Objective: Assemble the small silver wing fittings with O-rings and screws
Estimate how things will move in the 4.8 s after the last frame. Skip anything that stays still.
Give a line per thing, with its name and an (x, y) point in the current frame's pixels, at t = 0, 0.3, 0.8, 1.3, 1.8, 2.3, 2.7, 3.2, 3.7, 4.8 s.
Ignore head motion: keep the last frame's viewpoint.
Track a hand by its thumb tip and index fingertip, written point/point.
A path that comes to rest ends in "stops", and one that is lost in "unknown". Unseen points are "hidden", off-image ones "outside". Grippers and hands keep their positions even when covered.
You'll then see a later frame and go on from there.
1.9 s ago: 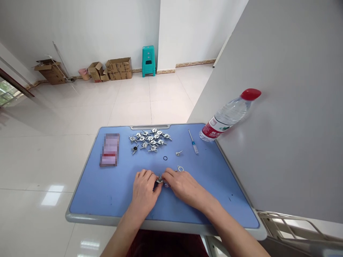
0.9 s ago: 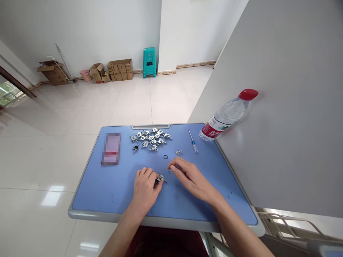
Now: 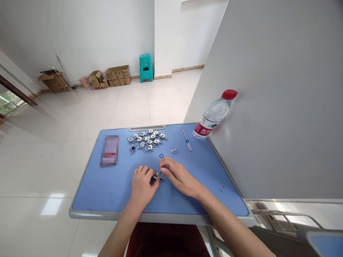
right hand: (161, 167)/(162, 174) (161, 168)/(161, 175) (161, 170)/(152, 171) (159, 171)/(153, 166) (160, 169)/(156, 169) (160, 168)/(160, 171) (163, 170)/(152, 165) (163, 169)/(154, 165) (163, 170)/(154, 164) (160, 169)/(160, 170)

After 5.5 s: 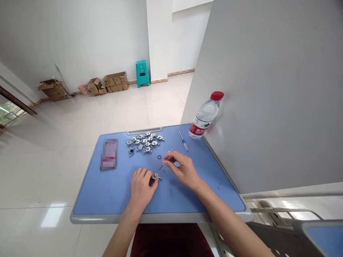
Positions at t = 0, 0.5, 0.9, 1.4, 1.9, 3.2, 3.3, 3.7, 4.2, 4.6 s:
silver wing fitting with dark end: (155, 176) (155, 176) (157, 179) (157, 179) (158, 182) stops
small thin screwdriver: (162, 166) (167, 165) (166, 167) (165, 169) (162, 174) (162, 176) (163, 170) (163, 178) (160, 180) hidden
left hand: (154, 177)/(153, 179) (152, 178)/(152, 177) (150, 191)/(156, 196) (148, 179)/(158, 174) (155, 183)/(161, 179) (156, 184)/(161, 183) stops
right hand: (164, 160)/(165, 161) (167, 166)/(165, 167) (165, 172)/(165, 170) (170, 168)/(167, 171) (165, 172)/(163, 177) (163, 177)/(159, 179) (164, 171)/(157, 170) (162, 169)/(162, 176) (159, 174)/(158, 179) (158, 180)/(150, 182)

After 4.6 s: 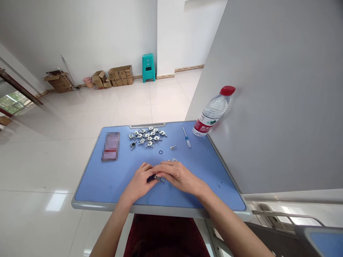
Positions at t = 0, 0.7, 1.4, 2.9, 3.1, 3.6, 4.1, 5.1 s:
silver wing fitting with dark end: (158, 178) (158, 178) (157, 178) (157, 175) (157, 176) (157, 170) stops
small thin screwdriver: hidden hidden hidden (160, 171) (160, 173) (162, 165) stops
left hand: (157, 178)/(161, 178) (158, 178)/(160, 179) (158, 179)/(161, 178) (157, 176)/(161, 175) (157, 176)/(160, 176) (159, 175)/(160, 171) stops
right hand: (158, 173)/(150, 175) (160, 172)/(150, 170) (160, 170)/(152, 168) (161, 167)/(156, 167) (159, 167)/(154, 166) (162, 161)/(153, 157) (163, 159)/(155, 154) (163, 160)/(156, 155)

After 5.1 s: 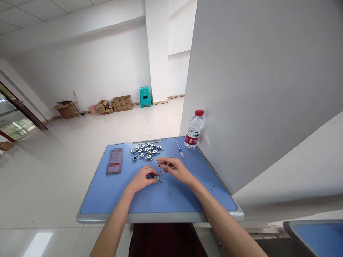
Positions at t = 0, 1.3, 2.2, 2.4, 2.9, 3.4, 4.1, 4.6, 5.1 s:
right hand: (161, 165)/(155, 162) (157, 167)/(158, 165) (158, 166)/(160, 168) (158, 166)/(160, 168) (161, 165)/(155, 162) (160, 164)/(159, 167) (158, 165)/(159, 168) (160, 166)/(153, 163) (161, 164)/(157, 165)

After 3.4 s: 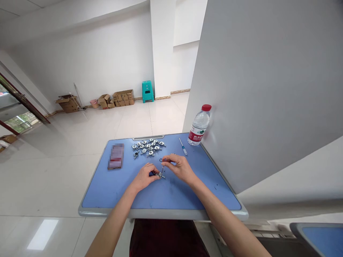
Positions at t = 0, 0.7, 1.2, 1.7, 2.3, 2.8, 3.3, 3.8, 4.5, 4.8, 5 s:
right hand: (162, 161)/(162, 163) (160, 161)/(161, 165) (162, 163)/(155, 159) (163, 161)/(159, 162) (161, 163)/(156, 161) (159, 167)/(150, 165) (155, 165)/(154, 168) (158, 164)/(152, 158) (158, 162)/(155, 163) (158, 162)/(156, 162) (159, 162)/(153, 160)

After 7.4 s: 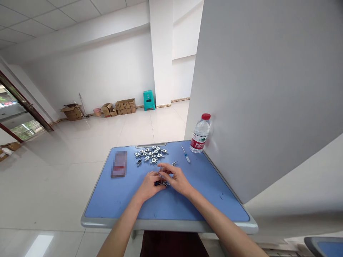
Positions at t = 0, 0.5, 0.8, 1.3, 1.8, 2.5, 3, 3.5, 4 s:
right hand: (161, 172)/(156, 167) (162, 172)/(156, 164) (162, 173)/(156, 166) (161, 174)/(156, 171) (161, 174)/(157, 171) (168, 168)/(168, 167) (167, 170)/(165, 170) (167, 171)/(165, 169) (167, 168)/(166, 166)

